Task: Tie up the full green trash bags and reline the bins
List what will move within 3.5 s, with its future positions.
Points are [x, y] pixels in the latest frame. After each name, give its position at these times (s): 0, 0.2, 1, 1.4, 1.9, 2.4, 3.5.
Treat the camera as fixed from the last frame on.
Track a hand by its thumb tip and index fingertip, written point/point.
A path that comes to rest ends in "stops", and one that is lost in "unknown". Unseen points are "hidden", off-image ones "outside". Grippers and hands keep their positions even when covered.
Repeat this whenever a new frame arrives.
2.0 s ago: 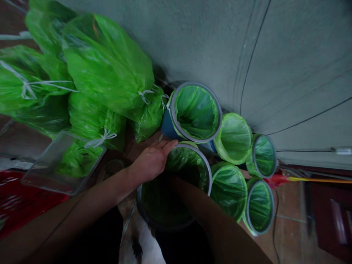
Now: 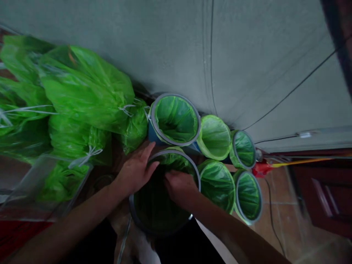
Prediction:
gray-rimmed bin with green liner: [164, 191] [165, 190] [159, 182] [158, 184] [158, 185] [159, 188] [159, 189]
left hand: [156, 161]/[153, 143] [142, 183]/[136, 167] [132, 181]/[126, 176] [129, 177]/[121, 166] unknown
right hand: [166, 180]/[167, 181] [195, 175]/[197, 170] [189, 182]/[189, 179] [191, 184]/[193, 181] [194, 186]/[191, 182] [190, 196]/[188, 191] [196, 198]/[195, 189]

